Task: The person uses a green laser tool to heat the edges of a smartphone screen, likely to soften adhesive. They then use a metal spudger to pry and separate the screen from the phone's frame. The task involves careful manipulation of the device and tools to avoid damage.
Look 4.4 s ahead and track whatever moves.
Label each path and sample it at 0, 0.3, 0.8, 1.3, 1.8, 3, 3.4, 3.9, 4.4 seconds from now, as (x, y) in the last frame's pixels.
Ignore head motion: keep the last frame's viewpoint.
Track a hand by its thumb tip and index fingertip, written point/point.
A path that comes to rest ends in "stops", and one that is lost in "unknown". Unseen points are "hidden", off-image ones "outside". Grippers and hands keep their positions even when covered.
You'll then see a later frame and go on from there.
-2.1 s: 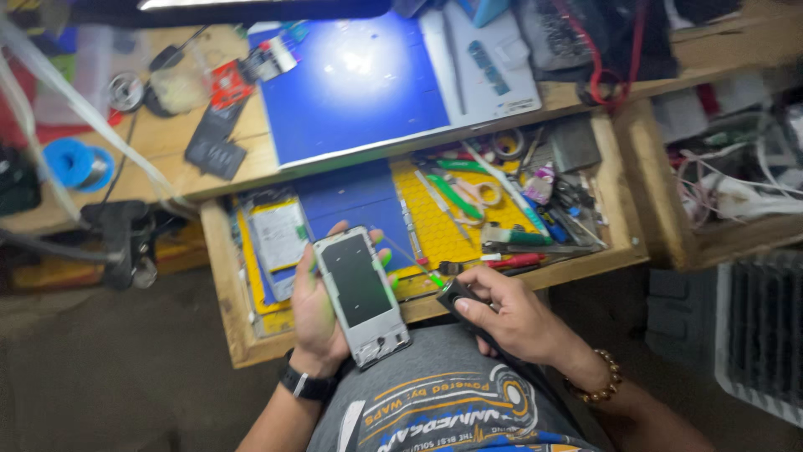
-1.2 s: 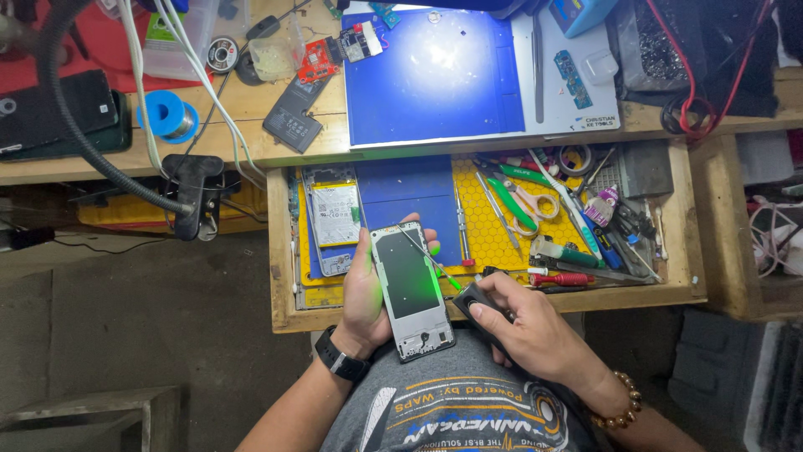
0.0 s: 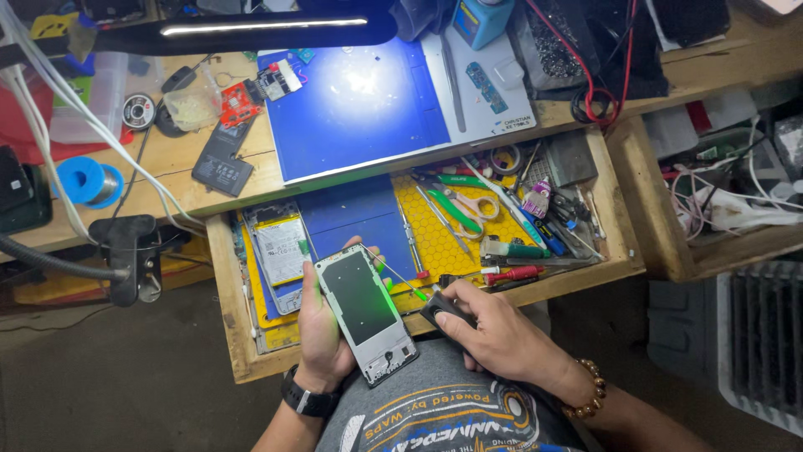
black handheld tool with green light and metal tip: (445, 314) (444, 314) (445, 313) (431, 316) (422, 320) stops
left hand: (305, 261)/(360, 239) (309, 260)/(361, 240) (305, 261)/(358, 239) (295, 277)/(340, 244) (293, 274)/(342, 245) (317, 278)/(342, 246) stops
right hand: (439, 318)/(441, 315) (438, 319)/(440, 312) (439, 316)/(442, 304) (426, 321)/(426, 315) (416, 326)/(418, 313) (421, 323)/(424, 316) (417, 324)/(421, 313) (418, 324)/(420, 308) (419, 323)/(420, 306)

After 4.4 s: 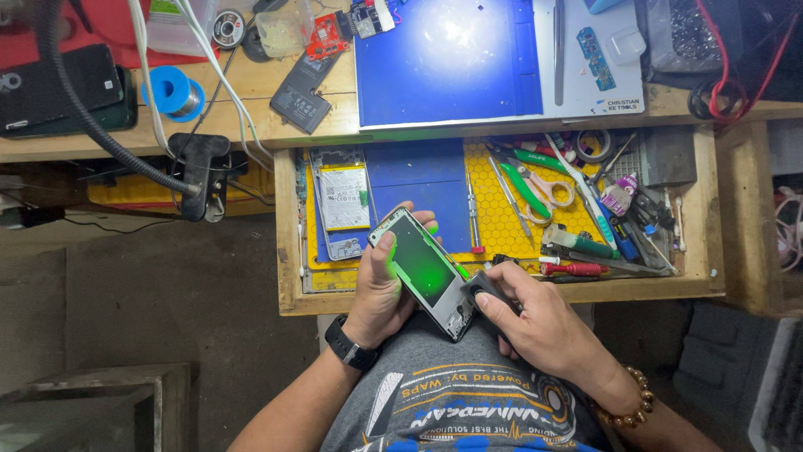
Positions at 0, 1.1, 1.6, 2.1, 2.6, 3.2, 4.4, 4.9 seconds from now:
black handheld tool with green light and metal tip: (486, 295) (484, 293) (483, 295) (487, 295) (488, 293) (495, 296) (521, 321) (507, 309)
right hand: (480, 298)/(481, 281) (477, 298)/(479, 290) (475, 299)/(476, 292) (480, 300)/(480, 286) (480, 297)/(478, 287) (490, 300)/(490, 292) (509, 323)/(510, 310) (497, 313)/(499, 297)

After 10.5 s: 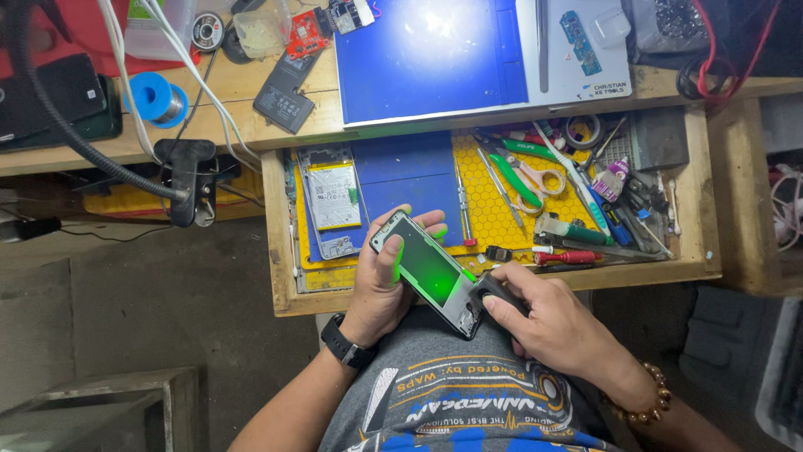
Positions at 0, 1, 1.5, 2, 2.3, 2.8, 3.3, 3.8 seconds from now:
silver smartphone frame with black panel: (427, 274) (427, 273) (428, 273) (430, 271) (431, 271) (430, 270) (425, 261) (421, 256)
black handheld tool with green light and metal tip: (492, 296) (500, 294) (499, 293) (525, 311) (518, 309) (519, 309) (516, 303) (539, 317)
left hand: (395, 234)/(410, 208) (397, 236)/(411, 206) (397, 236)/(412, 205) (395, 234)/(412, 203) (392, 226)/(417, 204) (387, 226)/(413, 201) (378, 225)/(412, 204) (371, 224)/(406, 201)
right hand: (482, 301)/(488, 285) (497, 303)/(494, 297) (490, 298)/(490, 285) (516, 316)/(515, 298) (506, 313)/(510, 300) (507, 314)/(510, 300) (503, 310)/(505, 298) (528, 322)/(528, 312)

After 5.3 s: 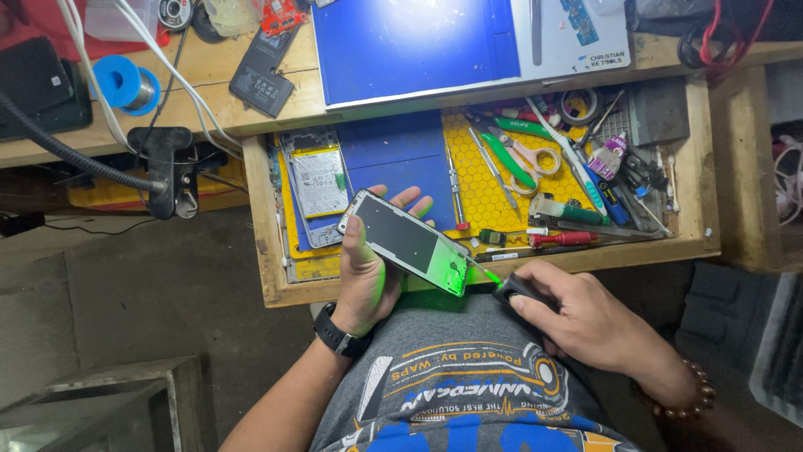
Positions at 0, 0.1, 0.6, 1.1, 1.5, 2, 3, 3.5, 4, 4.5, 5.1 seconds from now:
silver smartphone frame with black panel: (404, 244) (404, 243) (401, 240) (399, 236) (403, 235) (395, 230) (387, 230) (382, 228) (384, 228) (386, 229) (390, 234)
black handheld tool with green light and metal tip: (519, 296) (510, 291) (526, 292) (518, 290) (497, 276) (513, 280) (486, 273) (525, 287) (523, 282) (535, 277) (516, 269)
left hand: (349, 218)/(385, 190) (348, 218)/(385, 190) (353, 224)/(383, 185) (351, 224)/(374, 176) (378, 235)/(370, 173) (378, 224)/(395, 190) (351, 231)/(389, 188) (340, 227)/(382, 186) (341, 226)/(386, 189) (342, 222)/(390, 188) (346, 222)/(395, 191)
right hand: (509, 302)/(508, 285) (499, 296)/(500, 282) (516, 300)/(516, 285) (511, 295)/(505, 274) (490, 282)/(489, 266) (505, 288)/(505, 274) (479, 281)/(484, 260) (515, 294)/(520, 274) (515, 290)/(517, 265) (529, 286)/(523, 257) (512, 277)/(507, 261)

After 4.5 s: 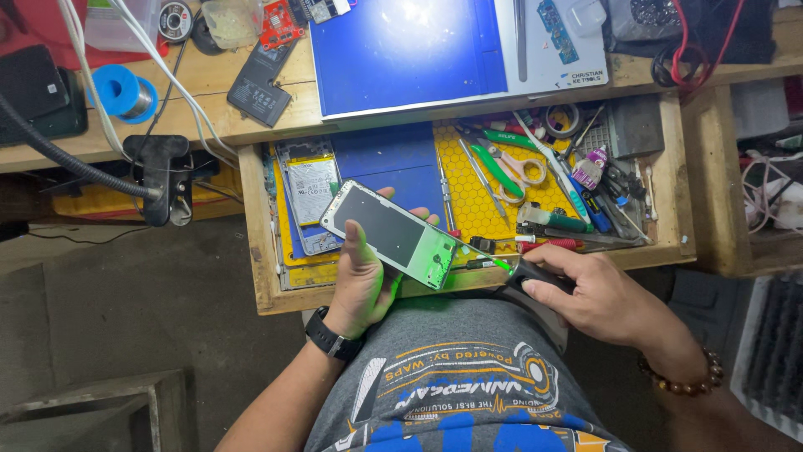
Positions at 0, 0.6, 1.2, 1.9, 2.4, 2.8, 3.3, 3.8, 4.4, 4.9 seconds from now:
silver smartphone frame with black panel: (389, 234) (392, 238) (395, 239) (396, 238) (398, 236) (398, 238) (397, 241) (398, 244) (403, 247) (404, 247)
black handheld tool with green light and metal tip: (533, 280) (514, 272) (515, 276) (498, 290) (499, 288) (507, 294) (521, 295) (522, 297) stops
left hand: (347, 227)/(391, 194) (351, 226)/(397, 197) (352, 226)/(399, 199) (407, 238)/(390, 201) (407, 237)/(388, 194) (400, 234)/(391, 193) (391, 230)/(406, 213) (392, 234)/(398, 204) (407, 240)/(409, 206) (408, 242)/(409, 209)
right hand: (528, 289)/(521, 261) (511, 280)/(505, 265) (511, 285)/(504, 274) (501, 287)/(488, 287) (502, 286)/(492, 288) (510, 293)/(497, 290) (528, 292)/(510, 287) (528, 293)/(512, 290) (513, 305)/(511, 288) (513, 308)/(510, 291)

